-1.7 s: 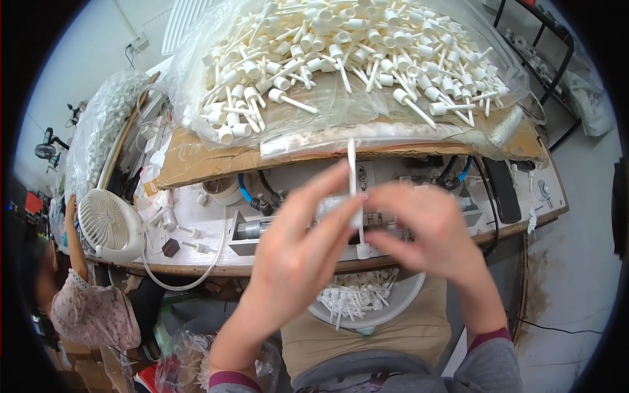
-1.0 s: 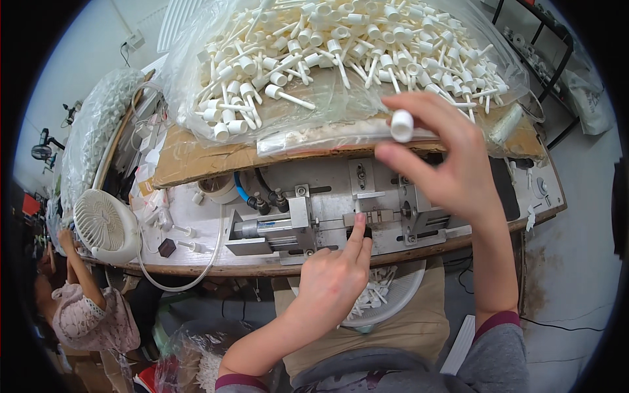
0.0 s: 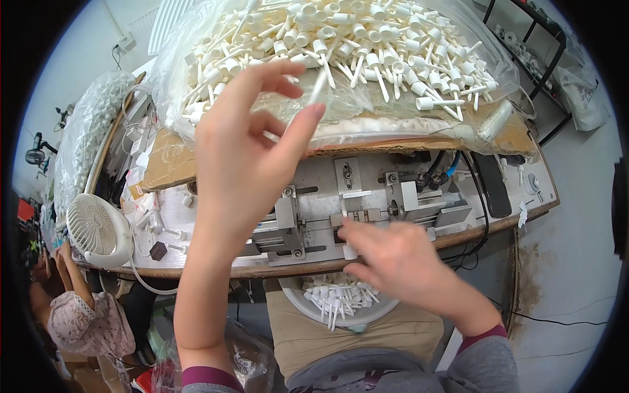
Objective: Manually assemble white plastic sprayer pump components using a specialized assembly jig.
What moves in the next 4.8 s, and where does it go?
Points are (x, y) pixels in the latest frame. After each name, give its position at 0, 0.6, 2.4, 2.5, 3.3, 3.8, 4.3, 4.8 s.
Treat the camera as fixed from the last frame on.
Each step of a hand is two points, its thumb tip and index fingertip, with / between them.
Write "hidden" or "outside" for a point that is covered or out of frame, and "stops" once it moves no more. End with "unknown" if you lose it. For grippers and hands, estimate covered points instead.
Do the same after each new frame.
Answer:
white plastic pump stem: (317, 88) (342, 237) hidden hidden hidden hidden hidden hidden
white plastic pump stem: hidden hidden hidden hidden hidden hidden (335, 243) (345, 214)
bunch of white pump stems: hidden hidden hidden hidden hidden (385, 133) (409, 251) (410, 264)
left hand: (306, 108)/(297, 93) (345, 270)/(344, 251) unknown
right hand: (363, 254)/(361, 243) (382, 84)/(364, 66) (378, 53)/(376, 47) (379, 53)/(376, 46) unknown

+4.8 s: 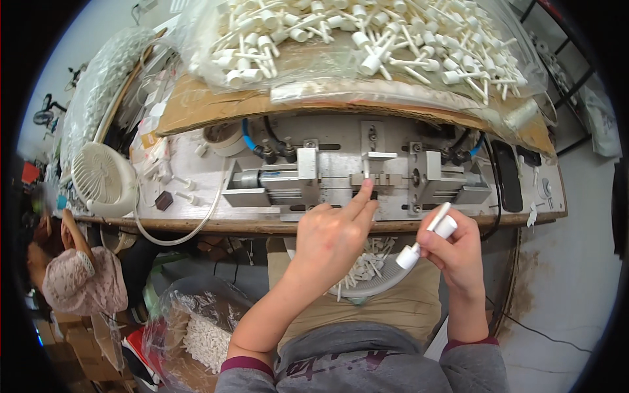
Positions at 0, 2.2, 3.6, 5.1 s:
white plastic pump stem: hidden hidden (451, 123) (420, 267)
left hand: (367, 224)/(371, 205) (397, 96)/(390, 70) (371, 226)/(375, 198) (388, 247)/(392, 218)
right hand: (416, 238)/(421, 233) (377, 235)/(375, 219) (430, 97)/(426, 78) (402, 240)/(400, 216)

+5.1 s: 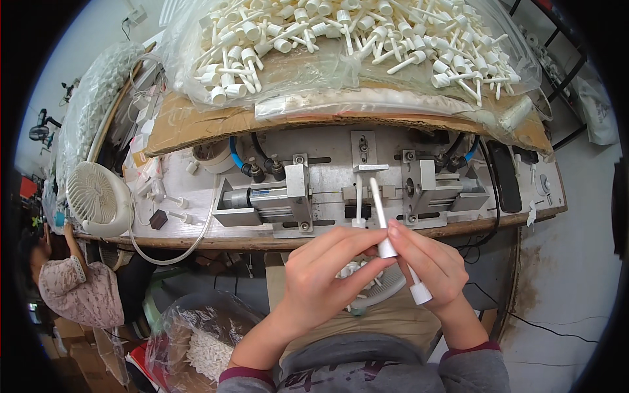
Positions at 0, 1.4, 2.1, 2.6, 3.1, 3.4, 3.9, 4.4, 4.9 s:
white plastic pump stem: (416, 281) (355, 189) hidden hidden hidden hidden hidden hidden hidden
white plastic pump stem: hidden hidden (378, 186) (364, 217) (358, 183) (357, 182) (357, 230) hidden hidden
white plastic pump stem: hidden hidden hidden hidden hidden (377, 51) (406, 99) (358, 196) (359, 213)
white plastic pump stem: hidden hidden hidden hidden (329, 47) (329, 47) (329, 47) (329, 52) (344, 169)
left hand: (382, 262)/(384, 233) (364, 42)/(367, 31) (363, 239)/(378, 210) (361, 251)/(372, 225) (358, 237)/(360, 218) (359, 238)/(363, 221) (321, 110)/(327, 84) (317, 69)/(317, 51) (334, 215)/(336, 184)
right hand: (397, 254)/(392, 231) (360, 240)/(360, 224) (400, 46)/(379, 30) (377, 66)/(359, 49) (374, 76)/(368, 48) (386, 78)/(387, 74) (410, 146)/(408, 118) (370, 247)/(368, 233) (392, 197)/(389, 179)

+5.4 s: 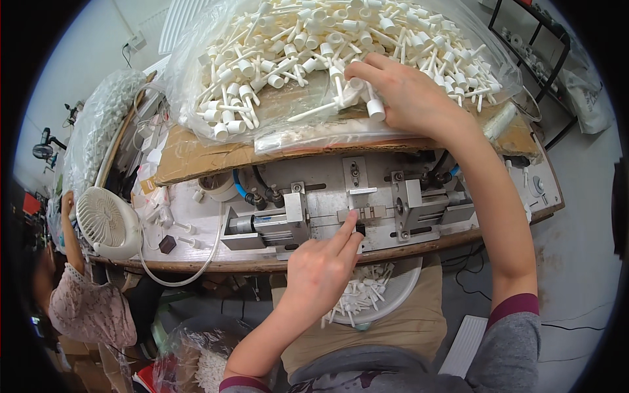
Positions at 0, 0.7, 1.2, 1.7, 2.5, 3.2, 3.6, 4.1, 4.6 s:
bunch of white pump stems: (368, 98) (438, 97) (429, 219) (430, 225) (435, 247) (436, 286) (422, 269) (352, 231) (352, 205)
white plastic pump stem: hidden hidden (352, 231) (351, 207) hidden hidden hidden hidden hidden
white plastic pump stem: hidden hidden hidden (409, 230) (352, 208) hidden hidden hidden hidden
white plastic pump stem: hidden hidden hidden hidden (418, 216) (352, 217) (352, 214) hidden hidden
left hand: (354, 255)/(356, 240) (368, 234)/(354, 193) (358, 266)/(357, 242) (359, 260)/(360, 238) (357, 257)/(358, 239) (352, 264)/(356, 246) (365, 264)/(367, 239) (355, 264)/(353, 244) (357, 256)/(358, 240)
right hand: (379, 98)/(353, 77) (414, 77)/(409, 77) (418, 207)/(410, 201) (417, 210)/(410, 211) (412, 233)/(412, 195) (408, 244)/(403, 215) (423, 221)/(417, 183) (375, 71)/(352, 60) (373, 94)/(365, 80)

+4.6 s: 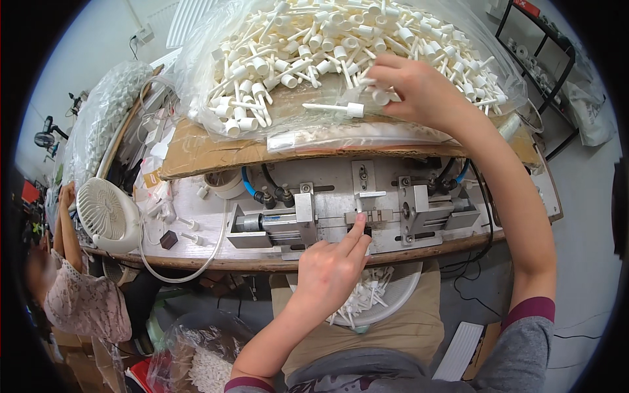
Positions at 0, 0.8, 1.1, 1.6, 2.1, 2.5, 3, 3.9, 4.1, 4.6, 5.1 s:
white plastic pump stem: hidden (409, 152) (362, 227) (357, 223) (361, 215) (361, 210) hidden hidden hidden hidden hidden
white plastic pump stem: hidden (378, 194) (378, 194) (378, 194) (394, 219) (394, 229) (411, 255) (412, 281) (407, 277) (394, 293) (383, 284)
white plastic pump stem: hidden (455, 125) (452, 204) (385, 254) (408, 261) (421, 264) hidden hidden hidden (459, 242) (424, 264)
left hand: (362, 257)/(364, 242) (382, 193)/(387, 154) (363, 261)/(364, 237) (358, 264)/(360, 247) (362, 258)/(363, 241) (363, 258)/(365, 242) (387, 245)/(377, 223) (410, 316)/(412, 289) (407, 310)/(414, 293) (382, 328)/(386, 311) (369, 324)/(375, 308)
right hand: (384, 99)/(378, 86) (413, 143)/(411, 145) (410, 217)/(409, 205) (394, 237)/(400, 223) (398, 252)/(407, 251) (401, 260)/(405, 256) (428, 270)/(430, 270) (449, 210)/(442, 229) (436, 226)/(425, 236) (431, 233)/(414, 237) (396, 254)/(374, 267)

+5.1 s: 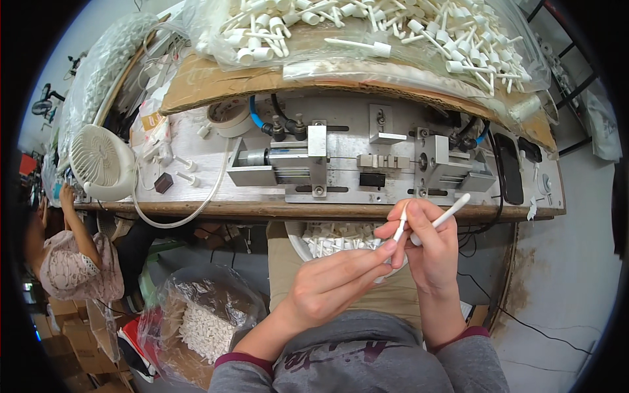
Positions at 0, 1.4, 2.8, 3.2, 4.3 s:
white plastic pump stem: (398, 234) (376, 167) hidden hidden hidden
white plastic pump stem: (441, 218) (429, 178) (376, 157) hidden hidden
white plastic pump stem: hidden hidden (388, 26) (401, 46) (393, 210)
left hand: (376, 280)/(386, 261) (399, 213)/(408, 180) (375, 211)/(378, 192) (378, 175)/(363, 110) (371, 265)/(379, 240)
right hand: (413, 204)/(388, 216) (428, 183)/(419, 172) (401, 27)/(400, 25) (422, 35)/(415, 35) (409, 176)/(388, 196)

